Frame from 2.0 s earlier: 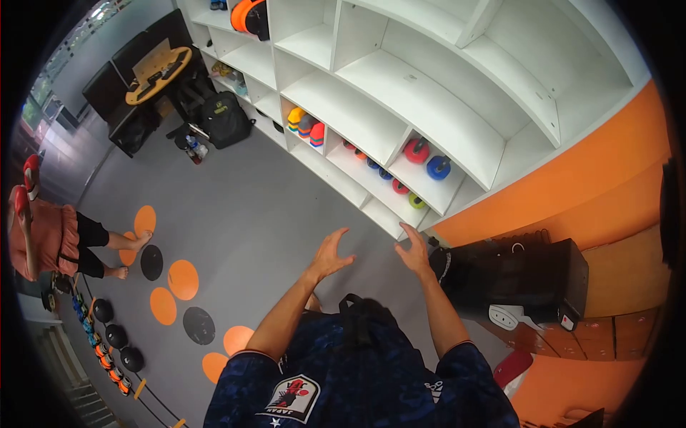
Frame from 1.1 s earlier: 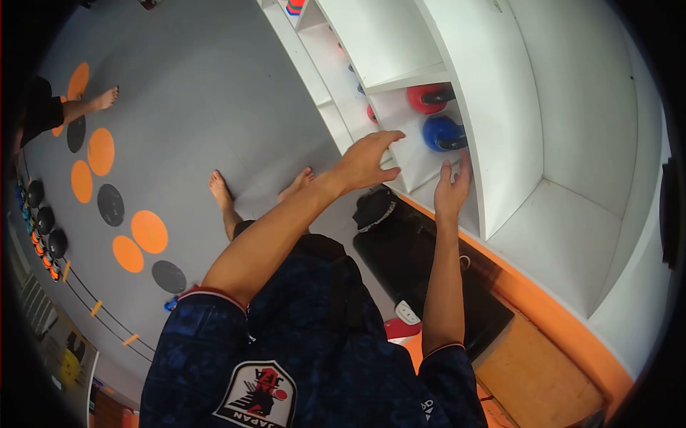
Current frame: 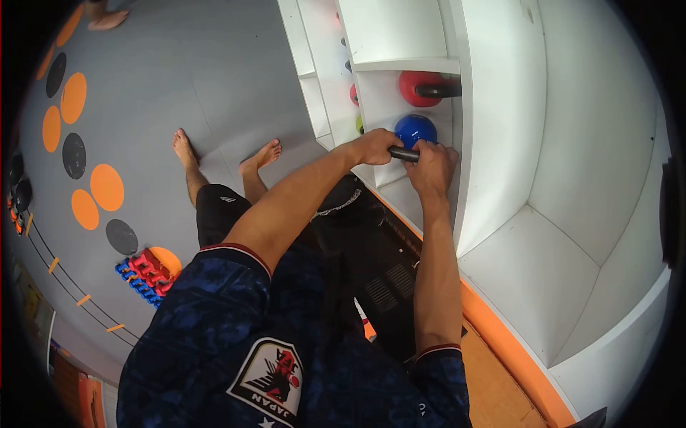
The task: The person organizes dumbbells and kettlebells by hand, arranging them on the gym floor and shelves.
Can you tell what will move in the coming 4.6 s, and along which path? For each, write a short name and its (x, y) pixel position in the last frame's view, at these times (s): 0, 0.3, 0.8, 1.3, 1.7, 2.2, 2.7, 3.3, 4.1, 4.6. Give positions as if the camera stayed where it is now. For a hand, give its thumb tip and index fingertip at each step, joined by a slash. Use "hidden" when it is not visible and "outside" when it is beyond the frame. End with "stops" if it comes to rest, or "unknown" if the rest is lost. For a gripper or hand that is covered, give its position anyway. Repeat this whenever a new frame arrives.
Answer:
blue kettlebell: (415, 133) (406, 137) (394, 141) (303, 146) (203, 164) (139, 219) (156, 292) (167, 324) (153, 320) (159, 288)
left hand: (382, 156)/(397, 153) (370, 164)/(376, 159) (375, 169)/(374, 166) (294, 184)/(287, 175) (203, 205)/(200, 194) (149, 249)/(146, 240) (165, 311)/(165, 310) (175, 341)/(175, 339) (160, 335)/(158, 332) (167, 300)/(164, 298)
right hand: (410, 161)/(414, 152) (387, 172)/(392, 169) (388, 174)/(392, 172) (310, 183)/(317, 176) (215, 199)/(219, 189) (147, 236)/(143, 227) (157, 299)/(151, 296) (167, 333)/(165, 330) (155, 329)/(153, 325) (161, 296)/(159, 294)

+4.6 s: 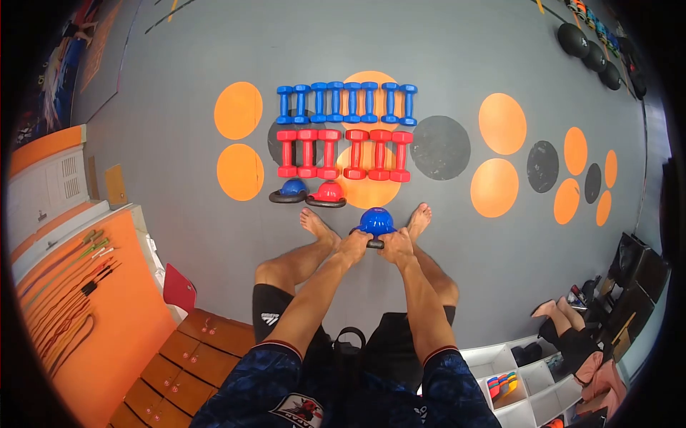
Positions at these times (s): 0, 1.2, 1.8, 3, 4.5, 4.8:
blue kettlebell: (376, 224) (371, 193) stops
left hand: (362, 245)/(368, 242) (344, 216)/(349, 198) (343, 298)/(349, 278) outside/(442, 425) outside outside
right hand: (379, 251)/(381, 245) (382, 220)/(380, 197) (423, 305)/(429, 282) outside outside outside

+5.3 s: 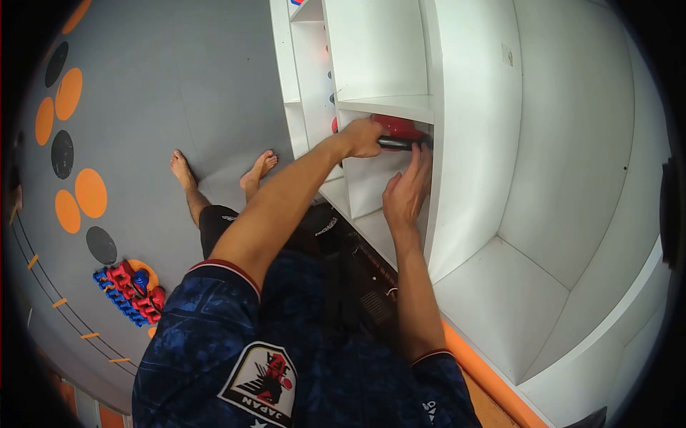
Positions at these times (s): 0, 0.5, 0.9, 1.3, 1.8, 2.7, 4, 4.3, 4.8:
red kettlebell: (394, 128) (379, 136) (380, 148) (361, 151) (250, 194) (124, 291) (106, 307) (109, 295) (123, 265)
left hand: (371, 145)/(384, 138) (335, 157)/(346, 156) (334, 171)/(339, 170) (331, 185)/(333, 181) (240, 243)/(239, 236) (139, 330)/(133, 322) (108, 331)/(106, 325) (112, 319)/(109, 313) (123, 281)/(123, 279)
right hand: (399, 175)/(415, 147) (358, 169)/(362, 162) (351, 186)/(357, 177) (352, 193)/(352, 187) (258, 235)/(255, 225) (134, 325)/(130, 315) (98, 324)/(100, 322) (103, 309)/(104, 306) (118, 275)/(117, 273)

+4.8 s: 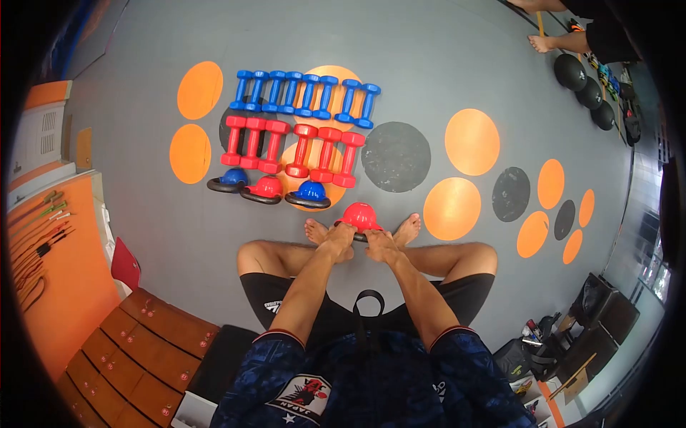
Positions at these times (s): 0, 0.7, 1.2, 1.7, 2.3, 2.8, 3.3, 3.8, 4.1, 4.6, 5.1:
red kettlebell: (359, 218) (358, 202) stops
left hand: (350, 241)/(351, 236) (345, 217)/(352, 207) (313, 266)/(316, 246) (294, 326)/(299, 304) (324, 356)/(333, 343) outside outside outside outside outside outside
right hand: (366, 250)/(365, 233) (366, 228)/(363, 207) (387, 272)/(383, 253) (492, 339)/(494, 319) outside/(436, 418) outside outside outside outside outside outside

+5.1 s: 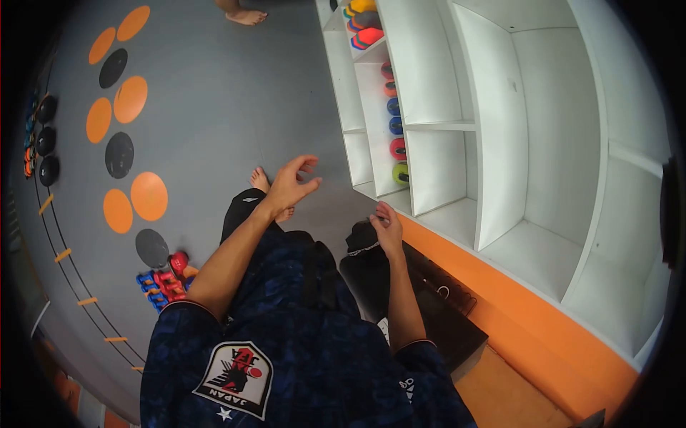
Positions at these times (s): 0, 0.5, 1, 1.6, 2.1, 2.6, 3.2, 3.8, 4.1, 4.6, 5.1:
lime green kettlebell: (401, 173) (401, 173) (401, 173) (401, 170) (390, 175) (384, 179) (305, 193) (252, 201) (226, 221) (215, 288) (228, 344)
left hand: (318, 182)/(316, 161) (311, 182)/(312, 165) (371, 187)/(375, 174) (403, 182)/(406, 175) (372, 180)/(374, 177) (373, 185)/(373, 185) (299, 217)/(303, 211) (258, 229)/(256, 218) (242, 246)/(234, 244) (234, 313)/(227, 308) (241, 367)/(236, 365)
right hand: (372, 217)/(381, 202) (372, 197)/(380, 187) (409, 177)/(417, 182) (405, 176)/(411, 181) (385, 186)/(384, 178) (370, 194)/(376, 190) (311, 214)/(308, 206) (268, 218)/(254, 215) (243, 238)/(232, 237) (222, 304)/(221, 308) (232, 359)/(233, 358)

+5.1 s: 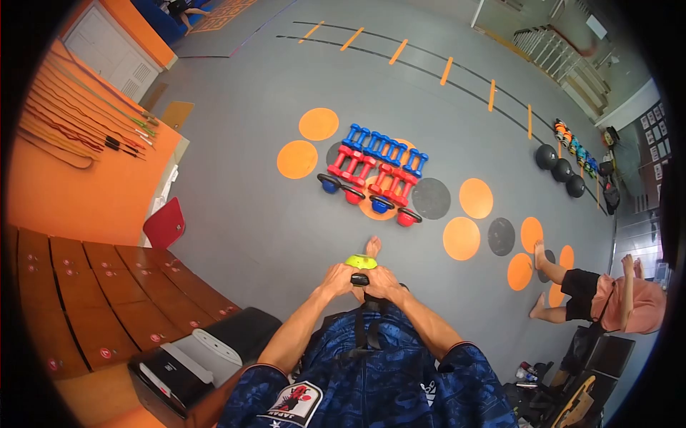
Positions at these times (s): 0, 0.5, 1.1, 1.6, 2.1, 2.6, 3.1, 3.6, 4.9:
lime green kettlebell: (361, 264) (331, 210) (318, 202) (321, 202) (321, 194) (322, 197) (322, 197) (322, 197) hidden
left hand: (349, 280)/(356, 277) (317, 212)/(326, 207) (304, 198)/(311, 197) (313, 195)/(315, 198) (310, 191)/(316, 186) (272, 167)/(281, 155) (281, 175)/(301, 159) (352, 260)/(381, 253) (417, 397)/(426, 401)
right hand: (366, 284)/(361, 277) (335, 216)/(330, 213) (316, 204)/(314, 200) (319, 204)/(317, 201) (314, 200)/(318, 190) (299, 184)/(309, 173) (318, 207)/(333, 198) (353, 318)/(368, 316) (375, 416)/(372, 424)

